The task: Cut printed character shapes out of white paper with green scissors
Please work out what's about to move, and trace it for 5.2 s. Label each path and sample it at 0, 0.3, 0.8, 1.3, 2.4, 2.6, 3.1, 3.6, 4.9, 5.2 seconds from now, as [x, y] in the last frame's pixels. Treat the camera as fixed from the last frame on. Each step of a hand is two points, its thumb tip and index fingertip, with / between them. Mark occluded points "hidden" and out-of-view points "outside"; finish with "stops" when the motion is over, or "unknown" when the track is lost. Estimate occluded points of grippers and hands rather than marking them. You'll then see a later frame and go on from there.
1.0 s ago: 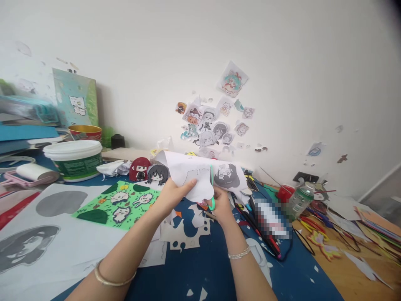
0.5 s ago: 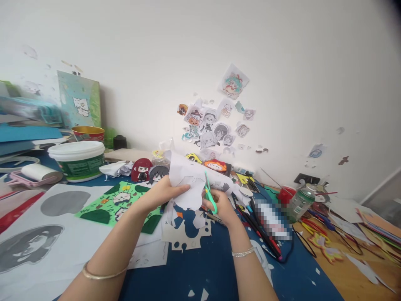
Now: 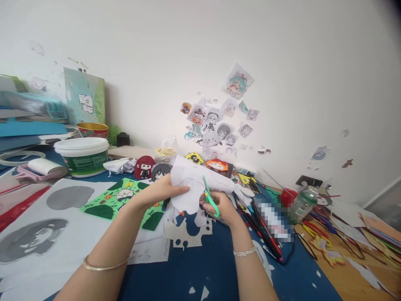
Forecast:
white paper sheet with printed gray shapes: [199, 179] [199, 179] [200, 179] [200, 179] [199, 179] [199, 180] [202, 179] [210, 172] [216, 175] [216, 176]
left hand: [191, 188]/[191, 182] [192, 188]/[191, 181] [191, 189]/[192, 183] [191, 188]/[191, 185] [190, 189]/[190, 185] [189, 189]/[189, 184] [190, 188]/[191, 189] [203, 181]/[201, 189] [196, 188]/[188, 197] [196, 189]/[188, 197]
right hand: [203, 205]/[201, 202] [204, 206]/[200, 202] [203, 207]/[200, 203] [203, 207]/[200, 203] [202, 209]/[199, 204] [202, 210]/[200, 206] [202, 204]/[202, 201] [204, 197]/[203, 193] [202, 214]/[198, 208] [202, 216]/[198, 210]

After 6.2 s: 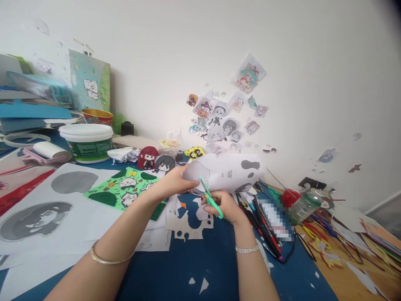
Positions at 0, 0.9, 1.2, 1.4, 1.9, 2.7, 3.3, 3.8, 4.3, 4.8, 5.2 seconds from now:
green scissors: [209, 198] [222, 186] [224, 186] [224, 187] [222, 187] [218, 189] [218, 189] [220, 187] [217, 188] stops
white paper sheet with printed gray shapes: [221, 171] [218, 154] [219, 151] [219, 152] [224, 150] [225, 163] [223, 162] [221, 160] [227, 162] [227, 165] [225, 165]
left hand: [201, 184]/[193, 190] [214, 179]/[207, 185] [214, 181]/[207, 187] [214, 181]/[207, 185] [213, 177]/[209, 194] [207, 177]/[193, 186] [207, 176]/[194, 187] [211, 176]/[201, 185] [205, 173]/[198, 190] stops
right hand: [205, 210]/[202, 205] [214, 192]/[212, 193] [214, 189]/[213, 190] [214, 190]/[213, 191] [212, 191]/[212, 188] [209, 196]/[209, 192] [208, 195]/[209, 192] [210, 192]/[210, 189] [207, 194]/[208, 192] stops

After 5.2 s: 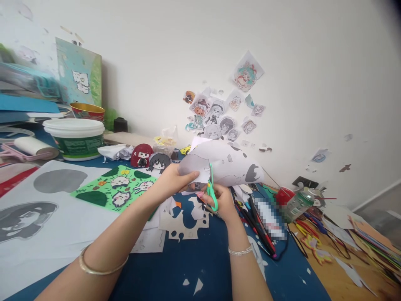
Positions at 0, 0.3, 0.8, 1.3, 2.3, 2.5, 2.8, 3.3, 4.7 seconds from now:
white paper sheet with printed gray shapes: [222, 164] [224, 168] [217, 161] [218, 159] [222, 170] [220, 172] [216, 174] [216, 165] [226, 171]
left hand: [200, 174]/[191, 187] [198, 176]/[188, 188] [201, 174]/[194, 187] [204, 175]/[197, 188] [198, 179]/[187, 191] [195, 181]/[183, 192] [192, 185]/[180, 191] [200, 179]/[191, 190] [199, 175]/[187, 188]
right hand: [202, 196]/[202, 192] [201, 200]/[202, 194] [202, 195]/[202, 192] [203, 191]/[202, 189] [202, 199]/[202, 194] [202, 201]/[201, 197] [202, 206]/[201, 201] [200, 195]/[200, 194] [199, 194]/[199, 190]

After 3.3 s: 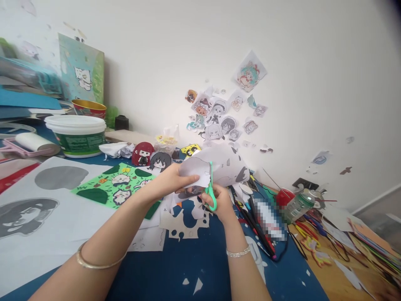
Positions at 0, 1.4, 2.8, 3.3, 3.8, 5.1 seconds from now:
green scissors: [211, 189] [212, 188] [210, 191] [210, 192] [211, 195] [209, 200]
white paper sheet with printed gray shapes: [218, 165] [228, 171] [224, 177] [213, 175] [208, 175] [205, 180]
left hand: [201, 179]/[192, 189] [201, 174]/[188, 187] [197, 175]/[189, 182] [196, 176]/[188, 183] [195, 178]/[189, 182] [194, 185]/[186, 187]
right hand: [201, 195]/[201, 193] [200, 194]/[200, 189] [202, 199]/[202, 195] [202, 202]/[201, 197] [204, 207]/[203, 201] [204, 213]/[202, 206]

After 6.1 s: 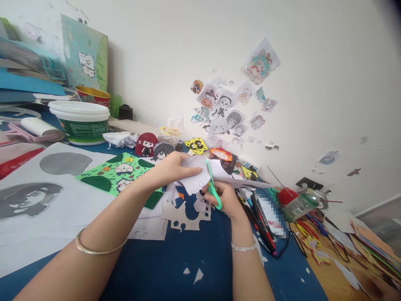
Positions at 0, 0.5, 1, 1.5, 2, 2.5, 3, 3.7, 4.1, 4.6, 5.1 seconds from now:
green scissors: [213, 186] [213, 185] [212, 184] [212, 184] [212, 183] [211, 183] [210, 186] [208, 186] [207, 188] [205, 190] [208, 185]
white paper sheet with printed gray shapes: [217, 172] [221, 171] [221, 173] [221, 174] [220, 174] [218, 176] [214, 178] [208, 180] [206, 182] [204, 184] [195, 186]
left hand: [204, 171]/[196, 174] [205, 169]/[197, 171] [205, 172]/[199, 171] [206, 167]/[198, 172] [206, 169]/[199, 172] [205, 171]/[202, 173] [202, 174]/[196, 178] [199, 177]/[192, 181] [197, 181]/[188, 184] [194, 185]/[188, 187] [196, 186]/[189, 186]

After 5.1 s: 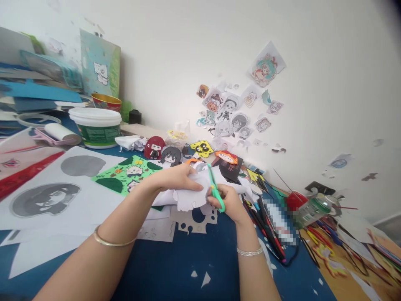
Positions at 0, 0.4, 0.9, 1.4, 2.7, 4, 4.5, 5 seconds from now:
green scissors: [215, 188] [242, 181] [234, 176] [225, 179] [215, 189] [218, 185] stops
white paper sheet with printed gray shapes: [204, 189] [205, 216] stops
small white paper cutout: [193, 191] [205, 189] [213, 179] [210, 162] [215, 165] [215, 161] stops
left hand: [203, 188]/[196, 189] [213, 182]/[207, 187] [214, 182]/[208, 185] [208, 165]/[199, 172] [211, 171]/[206, 170] [215, 170]/[210, 171] [214, 171]/[211, 171] [216, 171]/[207, 180]
right hand: [208, 200]/[209, 197] [231, 188]/[230, 179] [223, 179]/[227, 176] [216, 182]/[216, 181] [207, 196]/[206, 193] [210, 190]/[210, 188] stops

